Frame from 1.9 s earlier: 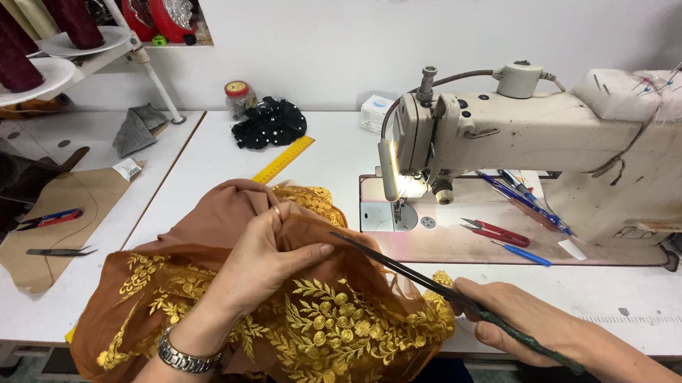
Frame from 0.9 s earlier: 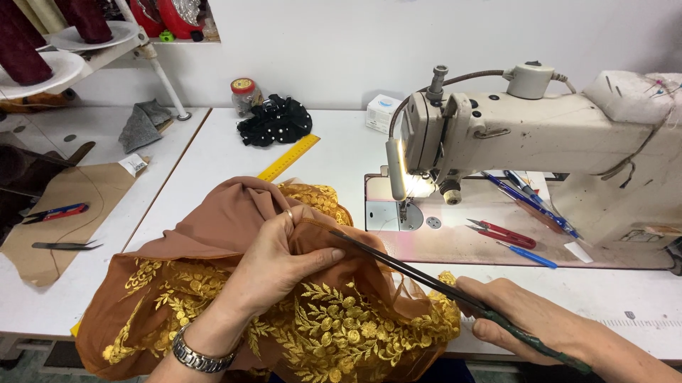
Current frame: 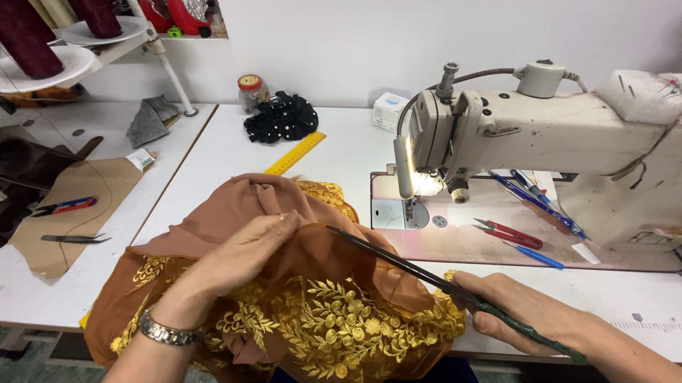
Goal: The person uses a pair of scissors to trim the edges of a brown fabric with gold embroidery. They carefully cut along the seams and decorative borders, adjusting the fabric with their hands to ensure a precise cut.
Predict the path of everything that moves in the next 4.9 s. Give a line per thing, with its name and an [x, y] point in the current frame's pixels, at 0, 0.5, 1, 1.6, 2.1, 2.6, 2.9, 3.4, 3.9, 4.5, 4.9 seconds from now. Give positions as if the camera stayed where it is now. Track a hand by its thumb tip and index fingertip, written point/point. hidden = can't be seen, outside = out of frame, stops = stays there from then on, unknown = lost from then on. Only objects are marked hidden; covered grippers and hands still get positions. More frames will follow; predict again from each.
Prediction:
large scissors with green handles: [456, 292] [450, 287] [456, 293] [461, 293] [456, 291] [444, 284] [439, 282] [422, 273] [423, 273] [429, 276] [432, 278]
left hand: [293, 218]/[306, 259] [272, 238]/[296, 247] [301, 298]/[307, 256] [281, 257]/[291, 248] [276, 215]/[283, 222] [296, 228]/[294, 233] [286, 215]/[288, 213] [288, 217]/[290, 221] [285, 218]/[286, 221] [287, 217]/[291, 217] [288, 218]/[293, 217]
right hand: [472, 318]/[455, 316] [463, 315]/[462, 311] [467, 321]/[453, 315] [475, 320]/[467, 321] [468, 318]/[463, 313] [469, 315]/[461, 307] [462, 311]/[454, 304] [446, 302]/[441, 296] [440, 304]/[444, 297] [450, 307]/[450, 301] [443, 307]/[434, 301]

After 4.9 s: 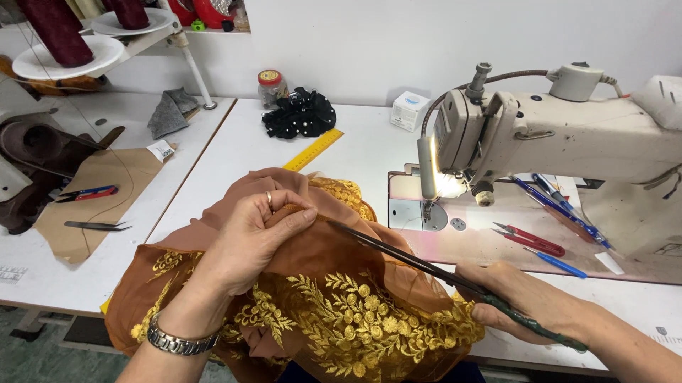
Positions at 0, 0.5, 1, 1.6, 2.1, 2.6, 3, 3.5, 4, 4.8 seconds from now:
large scissors with green handles: [456, 281] [450, 284] [436, 278] [444, 279] [438, 278] [437, 278] [437, 277] [439, 277] [440, 280] [427, 275]
left hand: [313, 214]/[318, 214] [318, 208]/[321, 218] [294, 179]/[317, 219] [280, 224]/[271, 239] [314, 235]/[305, 217] [319, 234]/[306, 220] [315, 228]/[299, 218] [318, 226]/[307, 214] [320, 229]/[309, 216] [331, 235]/[322, 221]
right hand: [470, 311]/[456, 304] [481, 317]/[466, 308] [456, 307]/[460, 301] [468, 310]/[424, 288] [463, 308]/[451, 302] [463, 308]/[455, 301] [461, 308]/[411, 279] [454, 307]/[457, 301] [467, 313]/[423, 291] [446, 306]/[452, 299]

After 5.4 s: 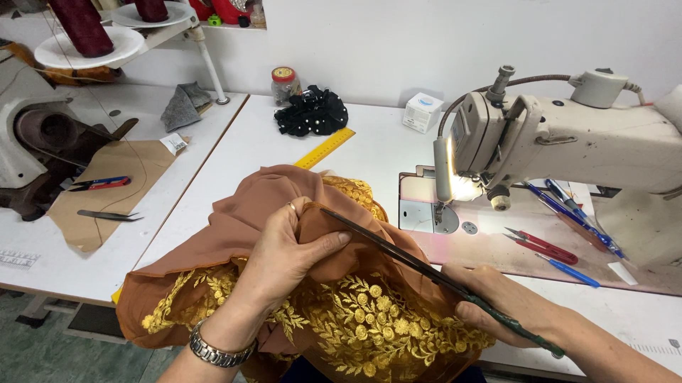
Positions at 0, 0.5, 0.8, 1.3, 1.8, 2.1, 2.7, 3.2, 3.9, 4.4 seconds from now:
large scissors with green handles: [441, 279] [445, 281] [454, 281] [444, 269] [361, 227] [377, 228] [435, 247] [503, 296] [460, 281] [440, 273]
brown fabric with gold embroidery: [315, 279] [316, 282] [318, 282] [321, 286] [323, 284] [326, 283] [326, 280] [331, 279] [331, 279] [324, 276]
left hand: [349, 233]/[339, 220] [355, 255]/[348, 241] [322, 212]/[304, 237] [357, 253]/[367, 255] [357, 267]/[356, 260] [301, 229]/[309, 242] [351, 233]/[354, 215] [335, 194]/[326, 203] [333, 195]/[329, 205] [319, 198]/[316, 207]
right hand: [457, 309]/[416, 283] [472, 310]/[423, 292] [479, 312]/[461, 307] [443, 303]/[454, 291] [384, 259]/[377, 244] [395, 262]/[386, 241] [435, 273]/[438, 257] [507, 324]/[505, 318] [466, 304]/[469, 304] [449, 296]/[454, 298]

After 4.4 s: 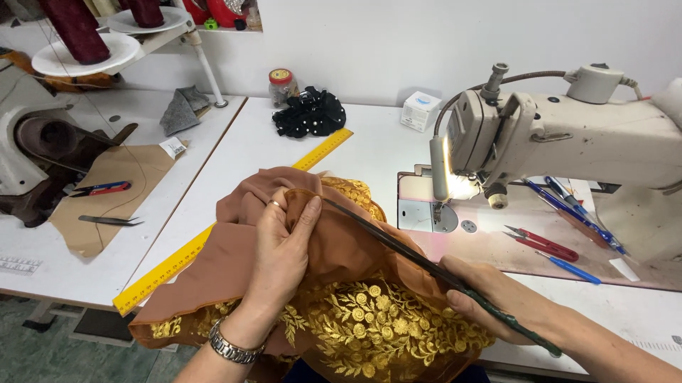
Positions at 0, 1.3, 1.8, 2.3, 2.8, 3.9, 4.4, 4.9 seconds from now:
large scissors with green handles: [439, 272] [440, 271] [441, 272] [459, 272] [376, 228] [408, 224] [489, 285] [475, 286]
brown fabric with gold embroidery: [322, 277] [322, 277] [320, 277] [320, 276] [325, 284] [332, 283] [332, 279] [335, 278]
left hand: [316, 199]/[313, 208] [333, 216]/[324, 211] [335, 220]/[326, 210] [317, 213]/[317, 210] [374, 257]/[379, 253] [322, 226]/[312, 217] [301, 196]/[271, 209] [308, 201]/[290, 207]
right hand: [448, 295]/[453, 297] [448, 295]/[460, 295] [447, 294]/[463, 296] [470, 299]/[477, 298] [380, 266]/[386, 254] [401, 253]/[401, 236] [491, 310]/[493, 311] [476, 306]/[445, 294]

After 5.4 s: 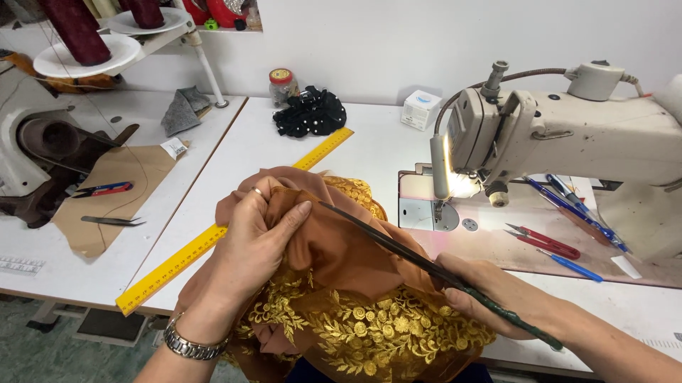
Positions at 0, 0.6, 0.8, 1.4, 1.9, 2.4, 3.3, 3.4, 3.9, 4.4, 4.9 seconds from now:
large scissors with green handles: [439, 272] [444, 272] [444, 272] [441, 273] [433, 271] [436, 272] [443, 266] [444, 265] [445, 263] [448, 270] [428, 259]
left hand: [306, 202]/[277, 216] [308, 203]/[300, 199] [309, 203]/[299, 200] [321, 212]/[295, 213] [329, 220]/[308, 216] [329, 227]/[313, 214] [289, 232]/[304, 217] [258, 222]/[273, 213] [242, 246]/[253, 242] [301, 203]/[277, 186] [300, 195]/[275, 187]
right hand: [443, 291]/[454, 297] [448, 296]/[462, 296] [445, 294]/[463, 295] [449, 297]/[454, 298] [437, 295]/[455, 293] [436, 293]/[458, 296] [449, 289]/[461, 291] [451, 288]/[463, 290] [457, 288]/[461, 289] [468, 297]/[472, 294] [443, 289]/[439, 281]

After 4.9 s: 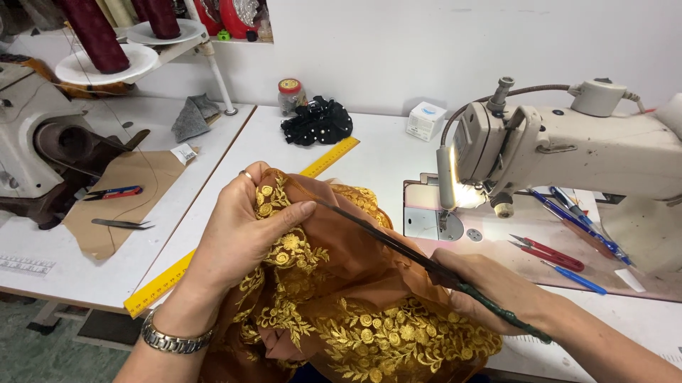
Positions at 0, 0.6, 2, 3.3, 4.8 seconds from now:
left hand: [313, 201]/[289, 194] [312, 203]/[288, 195] [317, 203]/[308, 191] [335, 222]/[321, 203] [347, 248]/[336, 233]
right hand: [450, 297]/[445, 289] [444, 295]/[450, 291] [455, 297]/[450, 295] [446, 299]/[452, 296] [453, 302]/[454, 300]

